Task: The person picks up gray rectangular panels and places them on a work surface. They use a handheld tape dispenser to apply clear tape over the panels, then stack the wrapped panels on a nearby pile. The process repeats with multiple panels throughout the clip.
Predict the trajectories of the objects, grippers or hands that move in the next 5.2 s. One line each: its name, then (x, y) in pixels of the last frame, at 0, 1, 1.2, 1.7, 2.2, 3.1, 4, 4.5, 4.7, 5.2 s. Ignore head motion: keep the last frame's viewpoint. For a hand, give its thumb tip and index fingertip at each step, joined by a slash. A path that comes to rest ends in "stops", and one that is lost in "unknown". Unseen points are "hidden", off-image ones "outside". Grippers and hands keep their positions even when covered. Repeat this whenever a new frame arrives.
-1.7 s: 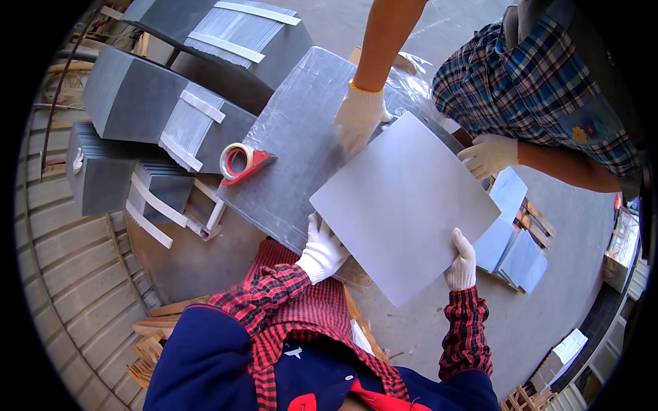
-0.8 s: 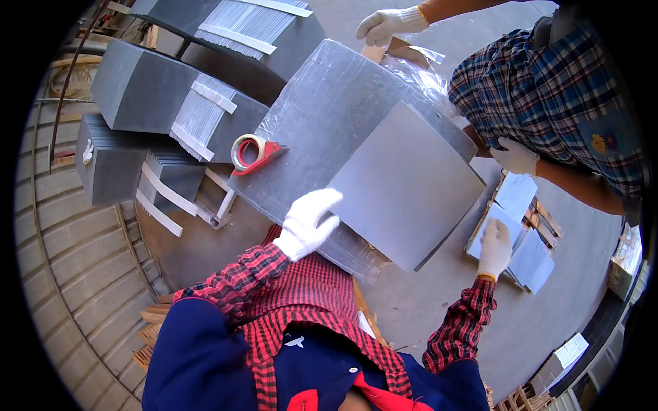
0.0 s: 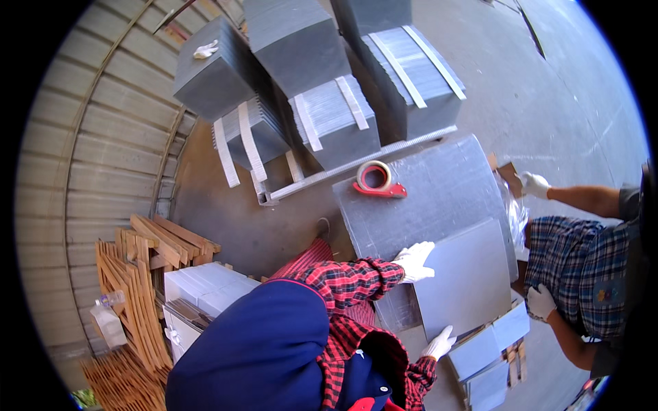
gray square panel: (263, 145) (263, 145) (263, 145) (263, 145) (260, 151) (263, 169) (212, 172) (214, 111) (214, 104) (210, 107)
left hand: (431, 274)/(429, 245) (240, 216)/(244, 213) (244, 219)/(249, 216) (222, 183)/(226, 183) (228, 156)/(232, 163) (233, 183)/(237, 175) (171, 189)/(179, 177) (184, 129)/(188, 125) (180, 115)/(187, 112) (197, 103)/(206, 104)
right hand: (452, 326)/(454, 334) (324, 249)/(327, 250) (324, 231)/(326, 237) (286, 166)/(292, 166) (274, 126)/(287, 125) (291, 161)/(288, 151) (239, 160)/(237, 151) (235, 90)/(237, 88) (236, 87)/(243, 83) (198, 60)/(204, 49)

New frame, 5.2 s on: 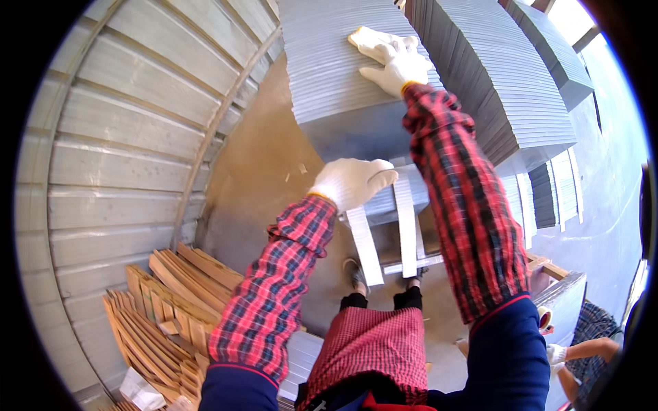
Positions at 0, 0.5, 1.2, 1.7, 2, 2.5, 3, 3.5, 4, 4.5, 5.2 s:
gray square panel: (394, 177) (388, 159) (394, 161) (391, 151) (386, 155) (382, 150) (395, 160) (384, 159) (377, 158) (381, 158) (384, 156)
spare white work glove with yellow cuff: (375, 44) (462, 168) (395, 120) (349, 185) (390, 144) (401, 171) (341, 136) (335, 192) (300, 157) (302, 150) (369, 199)
left hand: (392, 175)/(387, 169) (373, 139)/(371, 133) (343, 117)/(342, 119) (358, 123)/(350, 115) (350, 119)/(345, 112) (360, 121)/(349, 114) (368, 106)/(363, 122) (368, 127)/(359, 114) (361, 121)/(355, 113) (368, 124)/(354, 116) (361, 127)/(358, 115)
right hand: (362, 59)/(372, 42) (463, 180)/(453, 179) (360, 125)/(398, 116) (356, 180)/(368, 184) (375, 144)/(396, 142) (406, 174)/(410, 172) (304, 141)/(341, 136) (323, 195)/(349, 193) (294, 170)/(297, 163) (312, 160)/(316, 151) (379, 202)/(390, 202)

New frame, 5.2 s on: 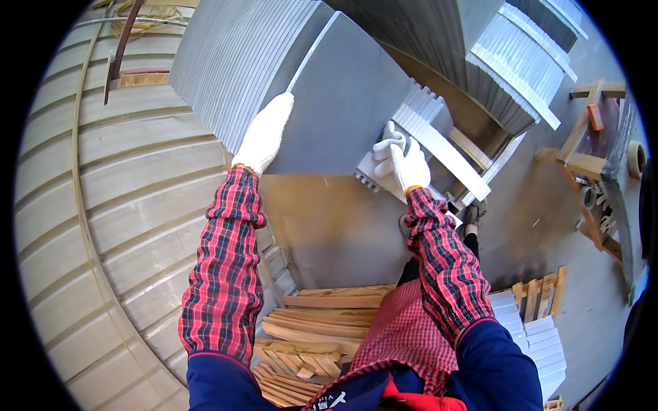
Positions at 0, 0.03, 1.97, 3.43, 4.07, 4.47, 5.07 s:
gray square panel: (339, 105) (336, 107) (540, 281) hidden hidden hidden hidden
left hand: (287, 104)/(287, 96) (287, 108)/(286, 100) (468, 253)/(471, 246) unknown
right hand: (394, 146)/(409, 138) (394, 150)/(411, 139) (516, 341)/(509, 327) unknown

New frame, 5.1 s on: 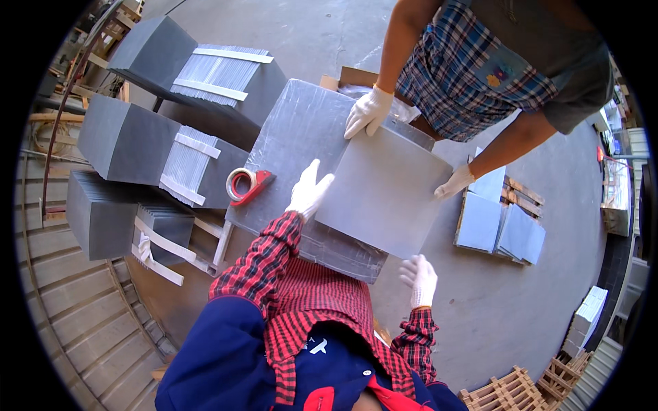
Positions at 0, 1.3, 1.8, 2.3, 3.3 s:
gray square panel: (383, 192) (399, 206) (399, 202) (401, 199) (393, 187)
left hand: (331, 179)/(314, 162) (375, 164)/(380, 147) (371, 163)/(374, 141) (365, 173)/(363, 143) (347, 218)/(344, 189)
right hand: (421, 256)/(412, 258) (441, 248)/(435, 253) (441, 257)/(434, 262) (444, 260)/(439, 263) (427, 236)/(429, 236)

